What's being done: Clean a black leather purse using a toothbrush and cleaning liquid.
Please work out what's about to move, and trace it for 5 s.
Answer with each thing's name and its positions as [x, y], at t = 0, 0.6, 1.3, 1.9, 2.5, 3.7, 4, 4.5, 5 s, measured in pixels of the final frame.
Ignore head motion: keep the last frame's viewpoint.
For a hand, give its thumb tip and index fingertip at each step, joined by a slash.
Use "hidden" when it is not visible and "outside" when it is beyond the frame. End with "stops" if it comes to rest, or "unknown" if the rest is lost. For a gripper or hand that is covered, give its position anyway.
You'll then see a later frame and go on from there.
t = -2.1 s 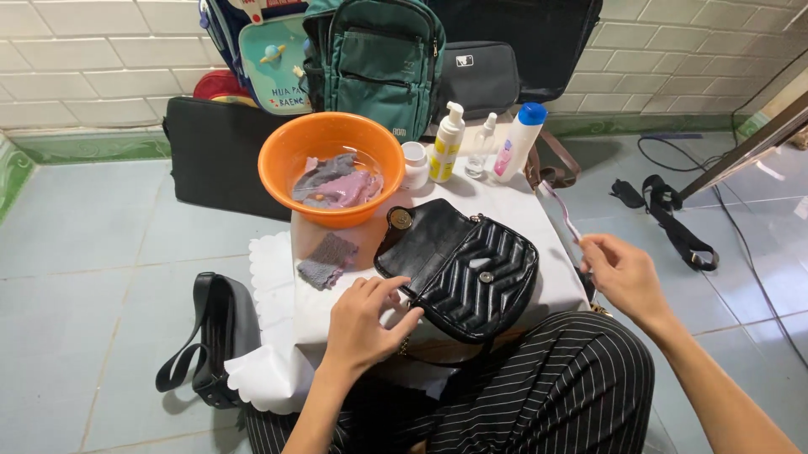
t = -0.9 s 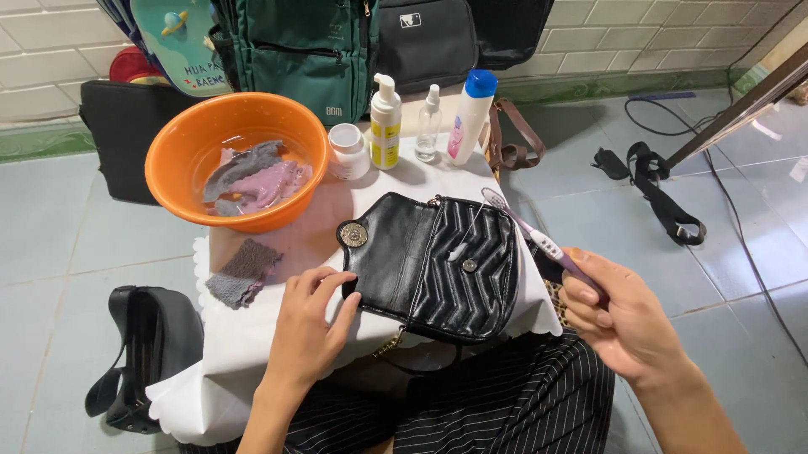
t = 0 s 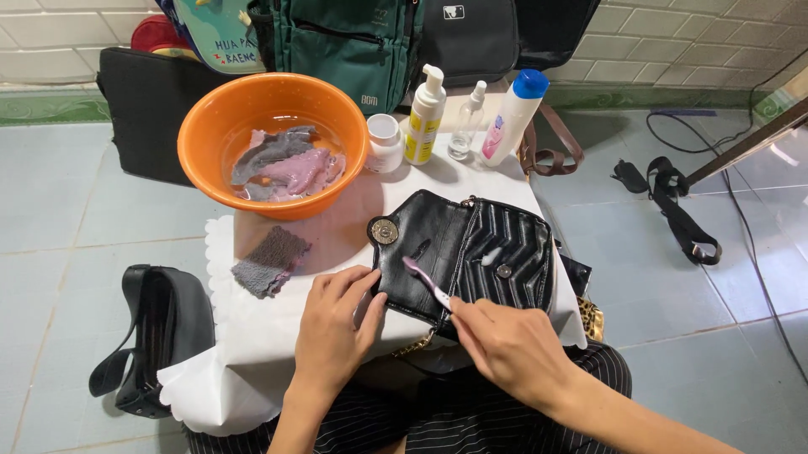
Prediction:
pink and white toothbrush: [441, 296] [446, 260] [442, 270] [471, 269] [439, 316] [439, 242] [449, 230] [431, 263] [458, 234]
left hand: [381, 302]/[377, 273] [383, 303]/[376, 278] [386, 303]/[378, 280] [386, 304]/[377, 280] [392, 312]/[379, 283] [410, 310]/[371, 283] stops
right hand: [468, 313]/[459, 299] [463, 281]/[458, 269] [463, 287]/[456, 287] [483, 301]/[475, 297] [467, 336]/[452, 323] [455, 254]/[464, 253] [460, 242]/[474, 245] [450, 296]/[454, 282] [464, 268]/[467, 234]

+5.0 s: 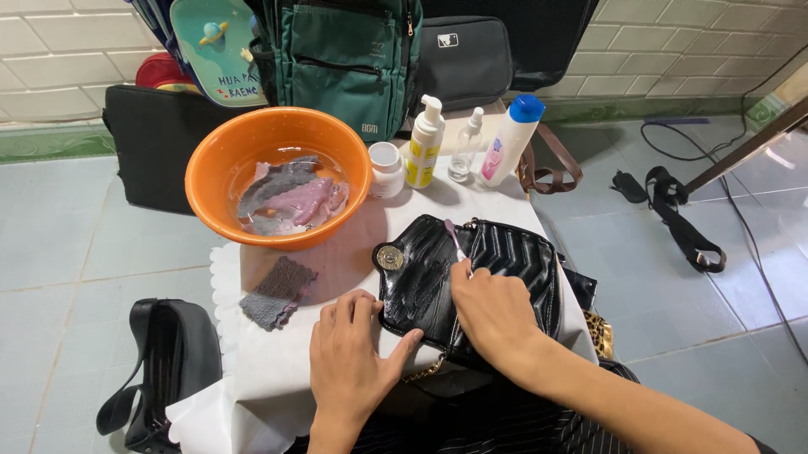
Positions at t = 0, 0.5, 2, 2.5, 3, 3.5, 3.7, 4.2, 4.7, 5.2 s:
pink and white toothbrush: [462, 257] [452, 297] [435, 339] [447, 270] [427, 355] [425, 332] [449, 326] [452, 356] [461, 372] [466, 328]
left hand: [416, 335]/[378, 308] [414, 334]/[378, 304] [413, 335]/[377, 304] [414, 337]/[377, 310] [398, 334]/[378, 307] [398, 342]/[378, 306] [401, 342]/[379, 307] stops
right hand: [470, 291]/[472, 256] [451, 337]/[457, 297] [441, 386]/[443, 342] [459, 310]/[461, 272] [462, 402]/[443, 354] [451, 366]/[442, 333] [478, 359]/[463, 326] [485, 396]/[469, 352] [493, 413]/[479, 373] [489, 373]/[481, 327]

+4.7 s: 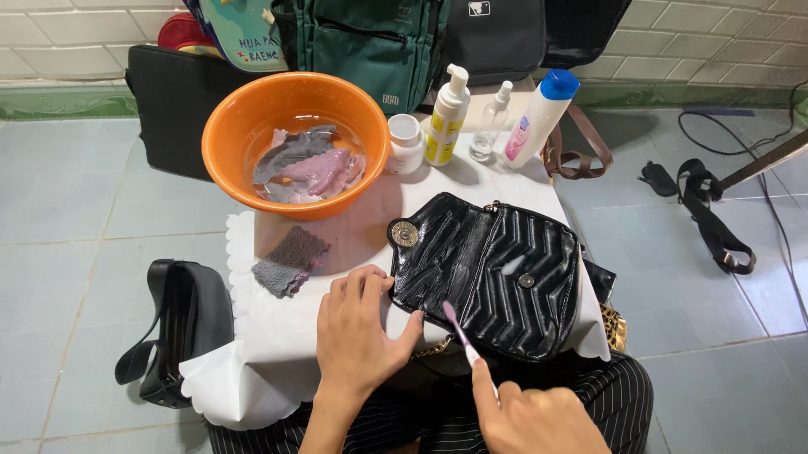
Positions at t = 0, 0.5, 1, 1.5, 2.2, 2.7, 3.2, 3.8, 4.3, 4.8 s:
pink and white toothbrush: [471, 353] [478, 310] [468, 317] [466, 291] [466, 260] [462, 230] [466, 245] [473, 234] [465, 254] [455, 295]
right hand: [501, 395]/[489, 355] [499, 356]/[494, 309] [479, 368]/[478, 322] [481, 324]/[478, 287] [481, 295]/[479, 263] [471, 257]/[476, 234] [479, 274]/[480, 247] [483, 263]/[488, 237] [476, 287]/[483, 267] [455, 345]/[461, 300]

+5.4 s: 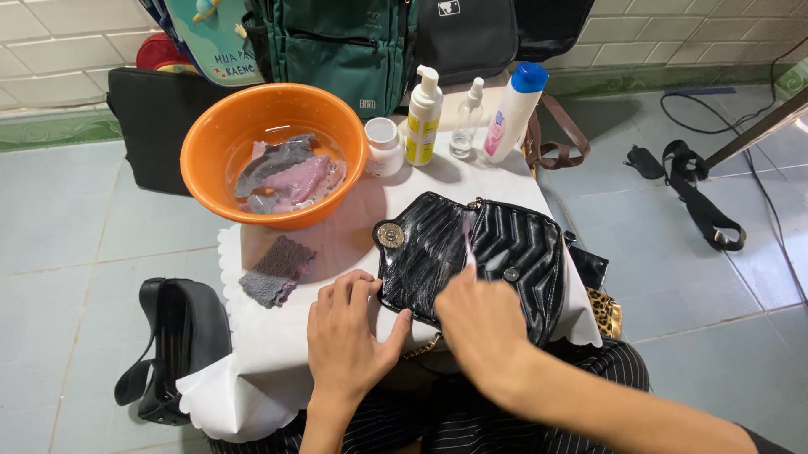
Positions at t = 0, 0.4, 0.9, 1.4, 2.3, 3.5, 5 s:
pink and white toothbrush: [471, 259] [458, 289] [479, 253] [447, 306] [426, 279] [438, 264] [436, 299]
right hand: [461, 297]/[474, 291] [454, 335]/[461, 295] [476, 292]/[491, 274] [458, 358]/[456, 307] [440, 326]/[438, 280] [460, 300]/[449, 257] [463, 341]/[451, 301]

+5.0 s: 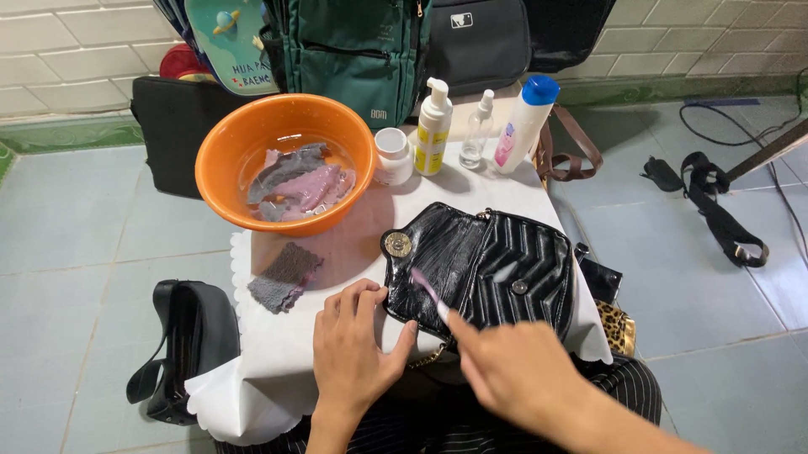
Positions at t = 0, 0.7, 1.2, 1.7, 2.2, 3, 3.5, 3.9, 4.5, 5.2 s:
pink and white toothbrush: [443, 310] [446, 280] [451, 289] [452, 289] [432, 298] [441, 342] [481, 315] [466, 344] [479, 329] [451, 355]
right hand: [470, 353]/[458, 312] [475, 317]/[453, 288] [481, 323]/[462, 297] [486, 328]/[461, 296] [461, 340]/[440, 311] [482, 393]/[451, 342] [517, 352]/[497, 324] [496, 395]/[488, 345] [504, 379]/[499, 334] [461, 401]/[464, 350]

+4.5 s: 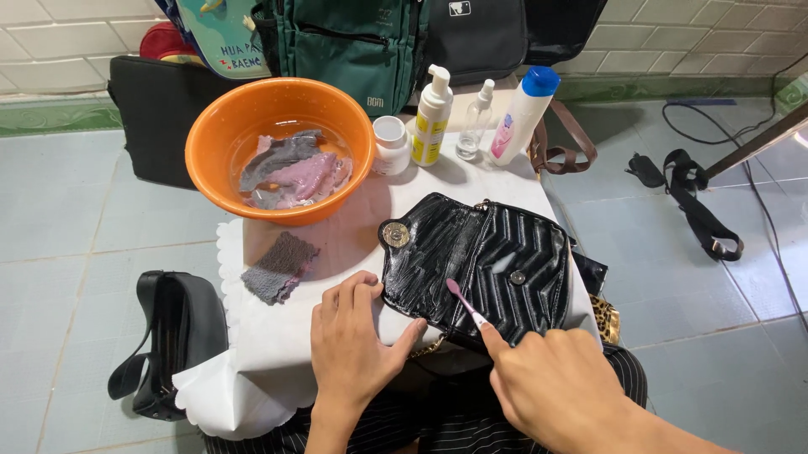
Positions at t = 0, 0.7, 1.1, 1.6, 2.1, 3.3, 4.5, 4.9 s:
pink and white toothbrush: [478, 320] [451, 346] [466, 286] [438, 301] [448, 259] [426, 277] [444, 286] [461, 267]
right hand: [504, 369]/[498, 324] [461, 392]/[463, 341] [481, 331]/[481, 290] [450, 358]/[453, 306] [457, 305]/[465, 271] [435, 331]/[440, 284] [449, 343]/[458, 297] [472, 314]/[480, 288]

